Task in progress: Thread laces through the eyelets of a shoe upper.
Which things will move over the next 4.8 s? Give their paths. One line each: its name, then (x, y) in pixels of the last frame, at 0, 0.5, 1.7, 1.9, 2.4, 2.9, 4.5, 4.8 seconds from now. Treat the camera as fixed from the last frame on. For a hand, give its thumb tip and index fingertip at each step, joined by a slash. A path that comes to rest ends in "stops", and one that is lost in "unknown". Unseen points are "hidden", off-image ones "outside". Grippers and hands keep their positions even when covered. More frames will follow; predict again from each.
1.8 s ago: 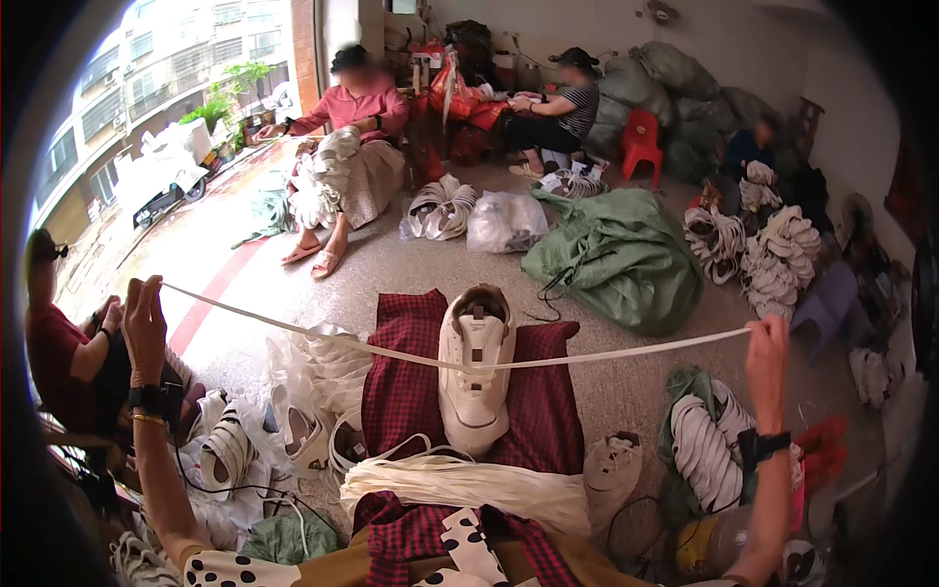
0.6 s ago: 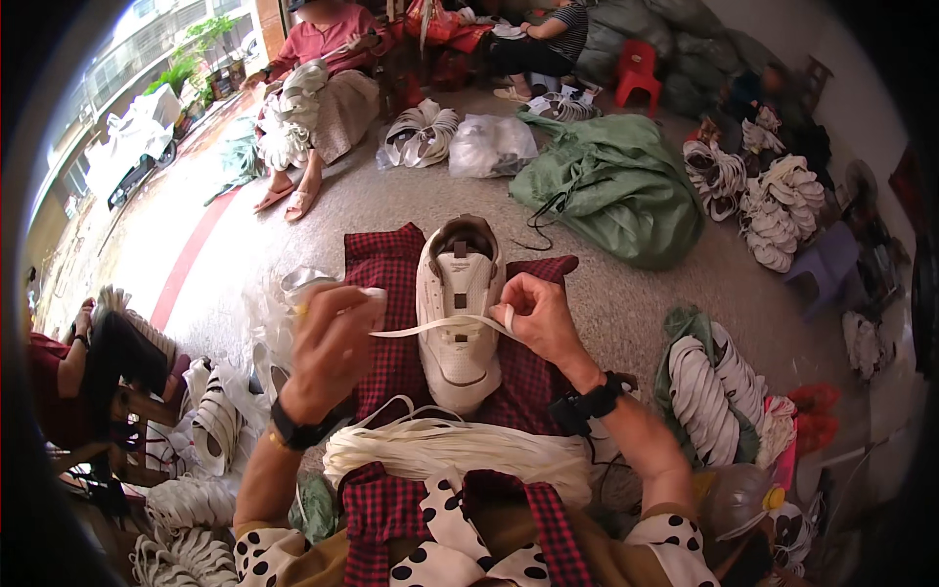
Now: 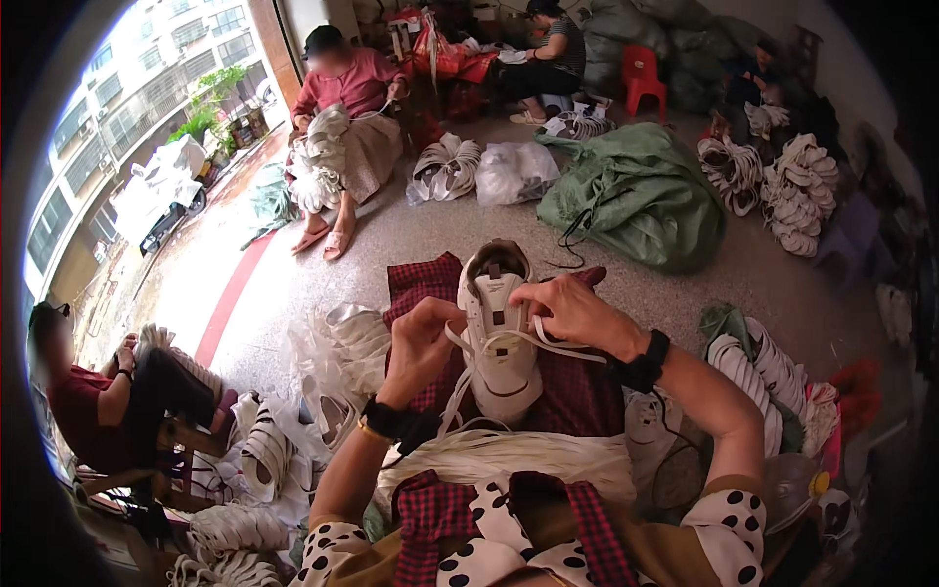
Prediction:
white flat shoelace: (502, 336) (502, 333) (488, 357) (504, 336) (509, 332) (527, 342) (526, 319) (497, 342)
left hand: (457, 324)/(459, 321) (466, 326)/(467, 322) (495, 328)/(487, 292) (491, 324)/(492, 301) (487, 315)/(490, 313) (509, 321)/(510, 322) (505, 311)/(510, 301) (457, 259)/(467, 282)
right hand: (538, 314)/(517, 299) (533, 298)/(524, 295) (498, 314)/(504, 304) (560, 263)/(564, 266) (547, 296)/(531, 271) (534, 325)/(521, 299) (612, 275)/(593, 278) (562, 299)/(554, 298)

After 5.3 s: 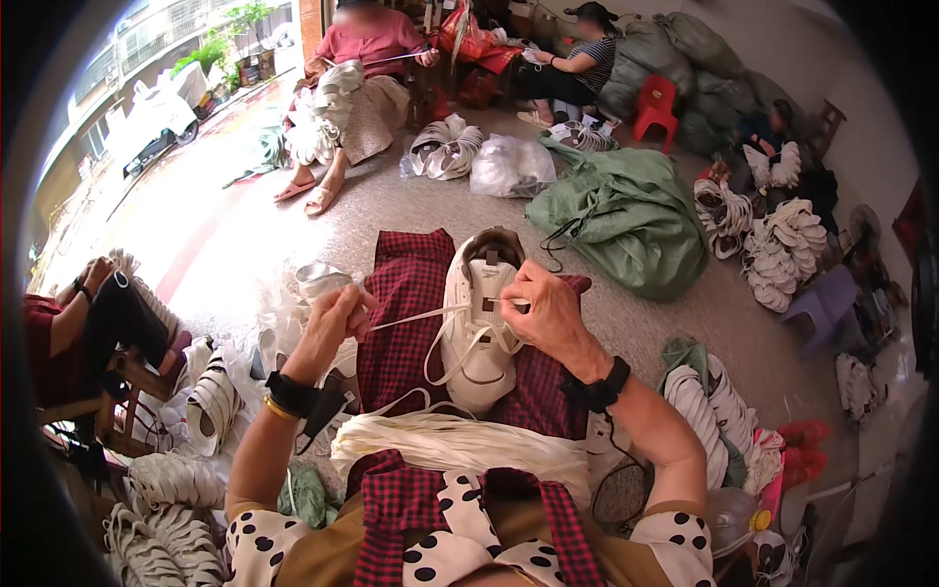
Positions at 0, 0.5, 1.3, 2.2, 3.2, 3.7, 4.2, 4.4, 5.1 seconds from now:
white flat shoelace: (467, 323) (467, 325) (475, 335) (471, 338) (482, 321) (445, 302) (463, 316) (466, 323) (472, 324)
left hand: (352, 279)/(371, 308) (364, 288)/(383, 312) (462, 303)/(463, 299) (461, 305)/(462, 300) (439, 293)/(437, 292) (225, 253)/(218, 255) (425, 290)/(426, 270) (456, 292)/(451, 272) (452, 296)/(455, 270)
right hand: (509, 301)/(512, 302) (513, 306)/(513, 304) (503, 302)/(504, 295) (498, 302)/(500, 301) (496, 287)/(492, 281) (504, 281)/(487, 282) (508, 323)/(503, 311) (509, 324)/(505, 316) (518, 329)/(518, 317)

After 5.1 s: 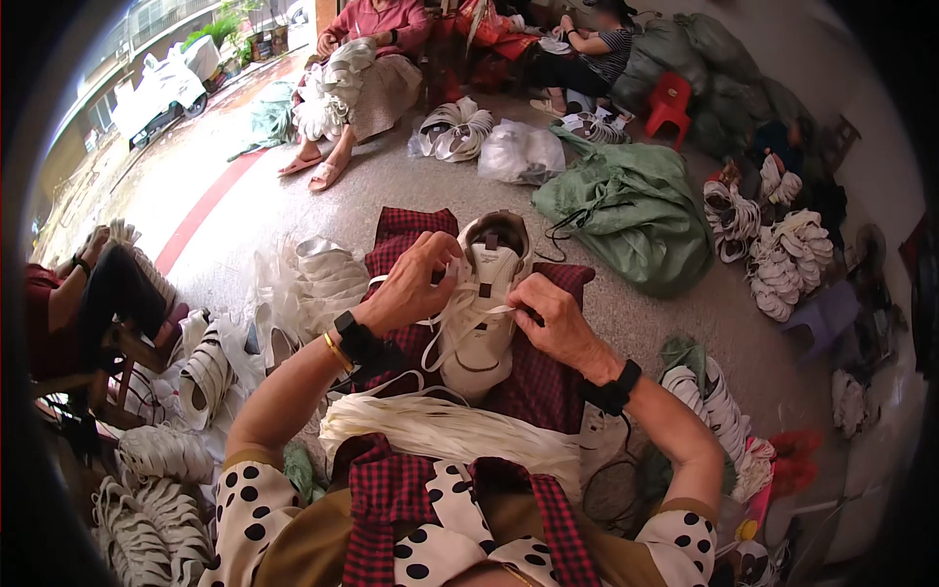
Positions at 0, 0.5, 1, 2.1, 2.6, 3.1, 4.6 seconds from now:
white flat shoelace: (469, 308) (473, 303) (465, 300) (490, 297) (484, 292) (480, 295) (504, 289)
left hand: (451, 278)/(456, 252) (451, 279)/(439, 283) (405, 253)/(398, 251) (477, 269)/(480, 243) (454, 270)/(463, 252) (446, 300)/(455, 297) (485, 292)/(489, 282)
right hand: (517, 315)/(517, 303) (528, 314)/(520, 291) (523, 302)/(506, 285) (538, 280)/(528, 316) (668, 249)/(659, 278) (645, 252)/(629, 275) (768, 272)/(729, 314)

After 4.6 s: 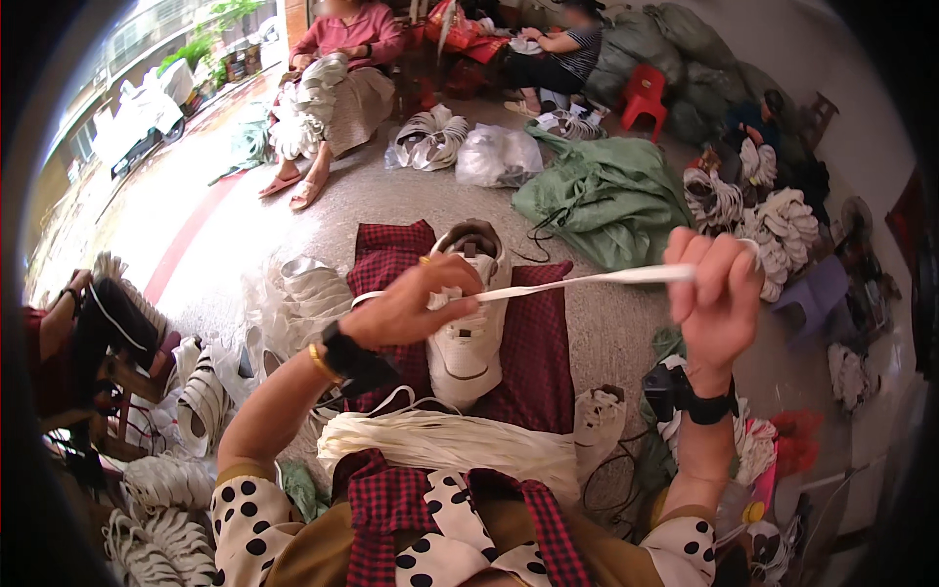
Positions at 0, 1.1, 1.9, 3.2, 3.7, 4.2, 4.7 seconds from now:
white flat shoelace: (484, 298) (463, 315) (469, 313) (442, 302) (460, 302) (434, 304) (451, 302)
left hand: (468, 300)/(472, 290) (442, 303)/(444, 288) (433, 279)/(421, 287) (178, 234)/(191, 237) (200, 318)/(209, 309) (432, 318)/(439, 314) (451, 301)/(446, 297)
right hand: (749, 263)/(712, 308) (486, 301)/(482, 284) (484, 302)/(480, 285) (494, 576)/(505, 550) (550, 354)/(519, 347) (463, 285)/(468, 275) (470, 296)/(473, 288)

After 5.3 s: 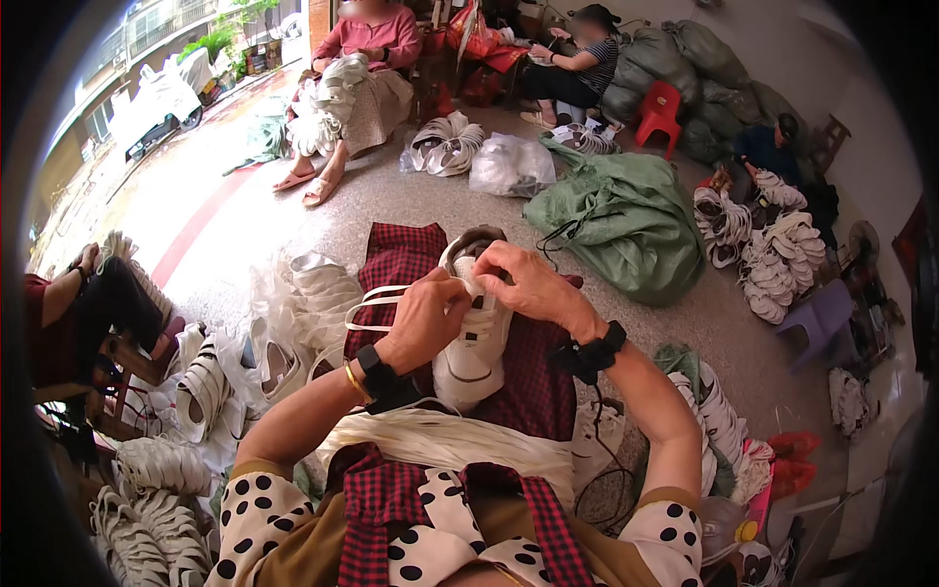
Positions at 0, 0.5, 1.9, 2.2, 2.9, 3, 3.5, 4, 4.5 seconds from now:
left hand: (466, 303)/(463, 298) (460, 301)/(467, 289) (452, 287)/(455, 277) (464, 302)/(472, 289) (433, 303)/(433, 292) (441, 301)/(440, 288) (410, 276)/(415, 263) (457, 304)/(457, 296) (455, 309)/(462, 296)
right hand: (481, 289)/(483, 281) (497, 287)/(487, 276) (471, 279)/(468, 271) (490, 299)/(488, 284) (557, 276)/(551, 263) (634, 268)/(636, 259) (672, 333)/(672, 330) (568, 302)/(572, 291) (530, 298)/(538, 323)

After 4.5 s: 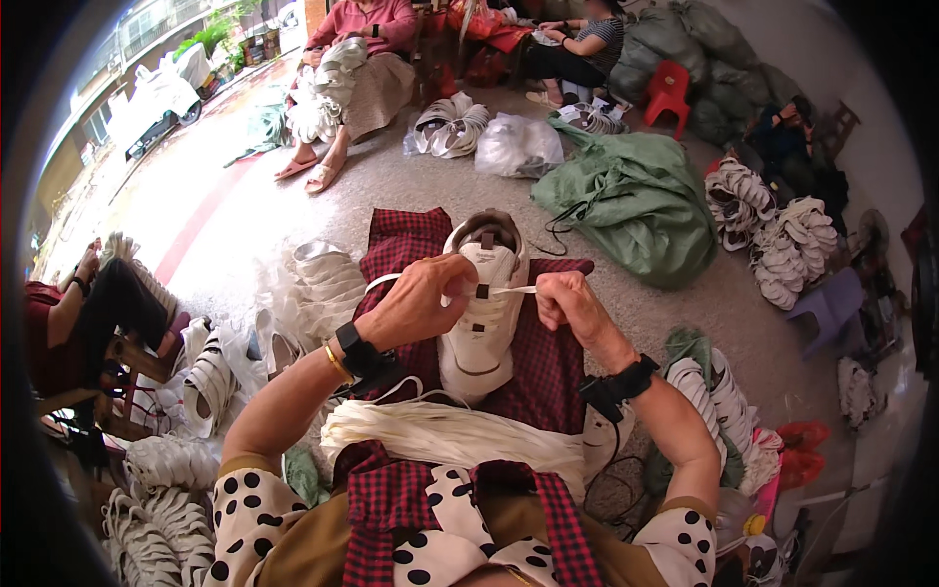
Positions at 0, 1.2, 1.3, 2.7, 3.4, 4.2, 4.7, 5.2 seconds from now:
left hand: (462, 298)/(468, 284) (448, 306)/(446, 294) (448, 306)/(445, 294) (414, 288)/(400, 291) (415, 294)/(407, 287) (227, 239)/(231, 234) (231, 239)/(235, 235) (224, 235)/(226, 231)
right hand: (540, 285)/(548, 311) (501, 292)/(497, 274) (501, 292)/(497, 275) (551, 288)/(555, 298) (546, 300)/(554, 297) (714, 273)/(710, 267) (719, 295)/(719, 298) (714, 336)/(712, 330)

